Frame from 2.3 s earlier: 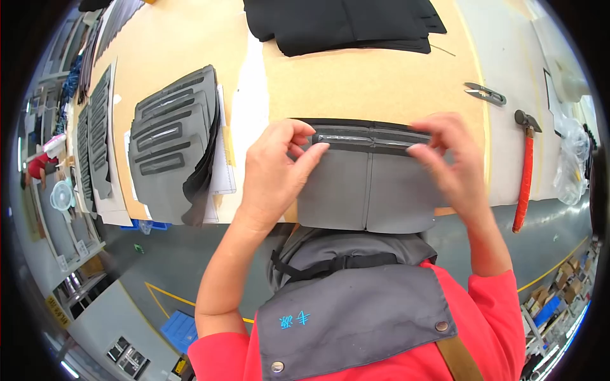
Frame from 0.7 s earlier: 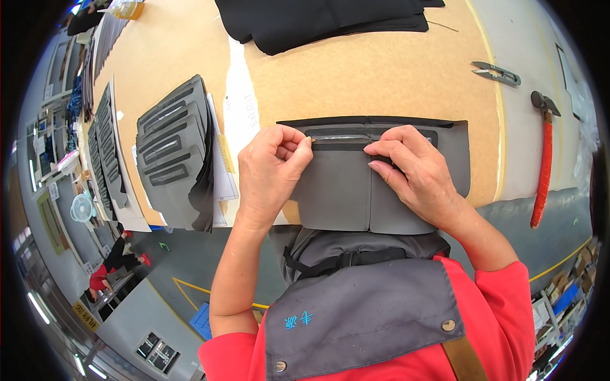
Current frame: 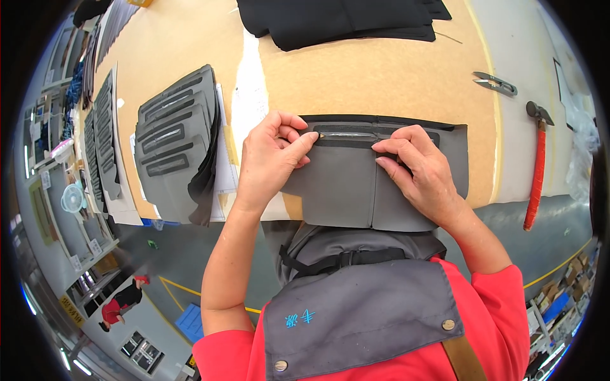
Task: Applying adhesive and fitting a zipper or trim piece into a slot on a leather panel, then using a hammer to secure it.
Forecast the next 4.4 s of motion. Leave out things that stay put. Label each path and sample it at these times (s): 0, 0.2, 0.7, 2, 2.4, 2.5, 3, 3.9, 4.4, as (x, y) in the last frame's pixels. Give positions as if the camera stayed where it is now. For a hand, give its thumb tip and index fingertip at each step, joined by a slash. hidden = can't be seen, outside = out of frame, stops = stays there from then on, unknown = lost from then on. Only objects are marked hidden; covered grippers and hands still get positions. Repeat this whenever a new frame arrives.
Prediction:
gray leather panel with zipper slot: (374, 172) (381, 172) (377, 168) (382, 169) (381, 168) (382, 168) (381, 169) (388, 173) (379, 170)
left hand: (314, 135)/(303, 129) (313, 138)/(305, 134) (390, 170)/(402, 152) unknown
right hand: (385, 161)/(383, 149) (413, 146)/(412, 134) (435, 144)/(441, 137) (443, 139)/(446, 138) (435, 140)/(442, 136) (438, 139)/(445, 138) (440, 137)/(446, 139) (374, 155)/(371, 141) (362, 148)/(366, 136)

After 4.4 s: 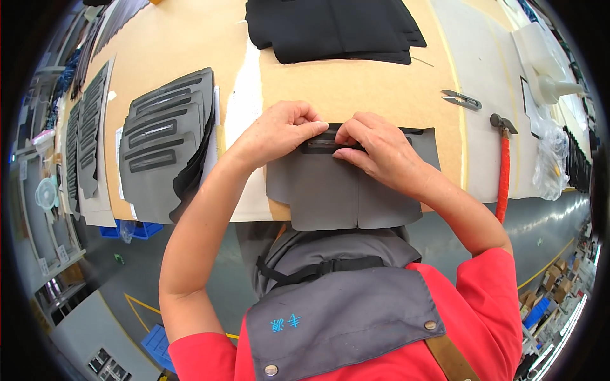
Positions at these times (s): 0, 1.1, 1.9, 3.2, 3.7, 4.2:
left hand: (323, 126)/(317, 132) (300, 133)/(294, 126) (300, 132)/(294, 130) (303, 134)/(291, 129) (295, 153)/(309, 132) (292, 161)/(312, 133)
right hand: (342, 155)/(346, 144) (331, 140)/(333, 131) (336, 145)/(319, 131) (336, 153)/(319, 131) (338, 151)/(321, 130) (351, 149)/(334, 136)

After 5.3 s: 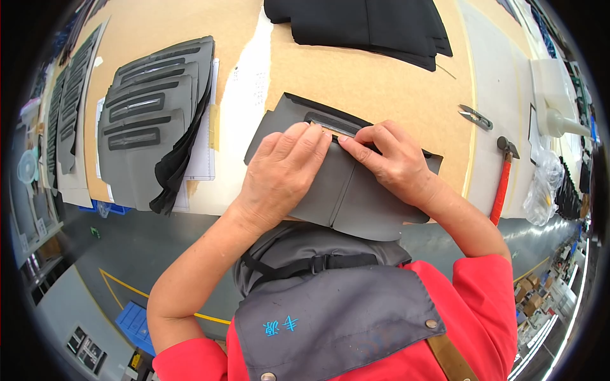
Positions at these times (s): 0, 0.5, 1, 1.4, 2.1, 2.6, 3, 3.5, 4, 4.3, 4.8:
gray leather panel with zipper slot: (352, 171) (342, 173) (341, 178) (341, 182) (340, 188) (340, 188) (340, 189) (339, 191) (329, 188) stops
left hand: (309, 161)/(329, 134) (304, 163)/(324, 136) (310, 172)/(330, 143) (315, 176)/(335, 149) (321, 185)/(341, 158) (324, 187)/(343, 159) (324, 189)/(347, 163) (325, 188)/(348, 164) (313, 184)/(337, 159) (314, 186)/(343, 161) (313, 187)/(344, 163)
right hand: (366, 155)/(346, 139) (362, 156)/(362, 147) (365, 164)/(353, 151) (365, 161)/(359, 148) (373, 175)/(359, 159) (374, 176)/(360, 161) (377, 178)/(363, 163) (376, 180)/(364, 165) (369, 172)/(364, 160) (374, 178)/(360, 164) (378, 182)/(363, 166)

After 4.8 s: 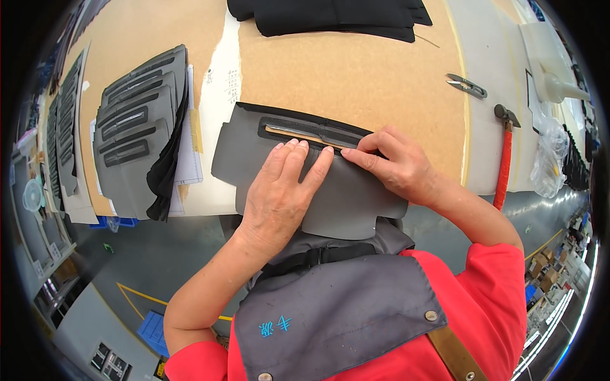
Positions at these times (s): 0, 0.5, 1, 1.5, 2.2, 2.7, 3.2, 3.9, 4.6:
left hand: (303, 177)/(330, 148) (308, 180)/(334, 151) (323, 186)/(342, 156) (331, 191)/(351, 160) (333, 193)/(354, 161) (333, 196)/(357, 167) (335, 196)/(360, 167) (336, 198)/(365, 170) (331, 198)/(363, 171)
right hand: (370, 165)/(351, 150) (374, 167)/(359, 154) (377, 171)/(363, 158) (376, 169)/(372, 162) (377, 175)/(376, 165) (387, 185)/(374, 169) (390, 181)/(377, 169) (394, 193)/(377, 175) (396, 188)/(382, 172)

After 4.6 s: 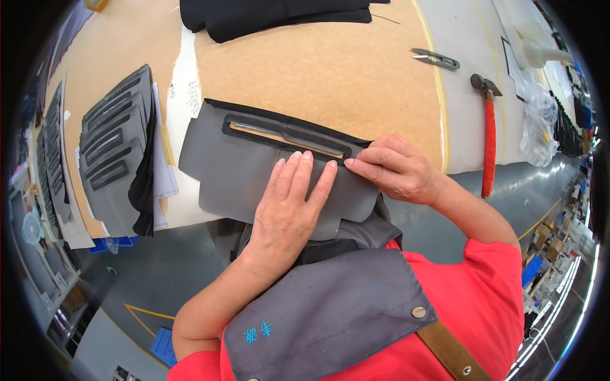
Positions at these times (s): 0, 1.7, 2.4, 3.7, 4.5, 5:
gray leather panel with zipper slot: (280, 175) (294, 117) (301, 116) (303, 122) stops
left hand: (305, 194)/(334, 162) (233, 163)/(223, 154) (238, 161)/(229, 150) (235, 191)/(243, 161) (244, 198)/(250, 166) (248, 198)/(256, 166)
right hand: (372, 175)/(353, 160) (261, 158)/(263, 151) (277, 158)/(253, 159) (275, 165)/(258, 157) (292, 170)/(268, 161) (305, 166)/(278, 160)

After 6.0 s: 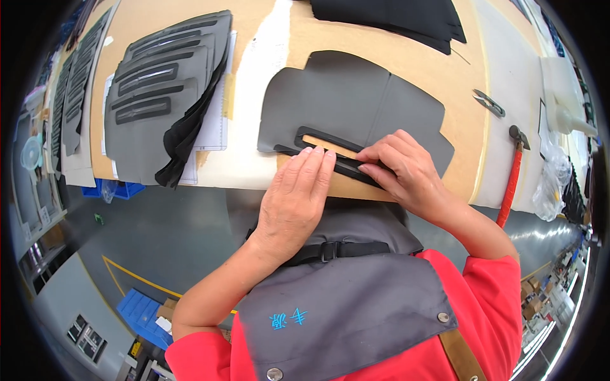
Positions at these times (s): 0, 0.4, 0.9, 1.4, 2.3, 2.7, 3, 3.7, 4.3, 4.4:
gray leather panel with zipper slot: (373, 127) (370, 118) (369, 118) (368, 118) (368, 119) (368, 119) (366, 119) (364, 119) (364, 120) (360, 116)
left hand: (312, 184)/(330, 152) (307, 177)/(334, 147) (322, 185)/(341, 152) (321, 186)/(345, 155) (328, 190)/(350, 160) (325, 189)/(348, 160) (321, 189)/(349, 161) (319, 190)/(350, 162) (315, 189)/(354, 161) (311, 186)/(352, 158)
right hand: (368, 169)/(367, 158) (372, 163)/(362, 151) (373, 163)/(366, 152) (377, 170)/(362, 157) (382, 175)/(369, 158) (383, 177)/(366, 161) (382, 178)/(367, 161) (385, 177)/(377, 162) stops

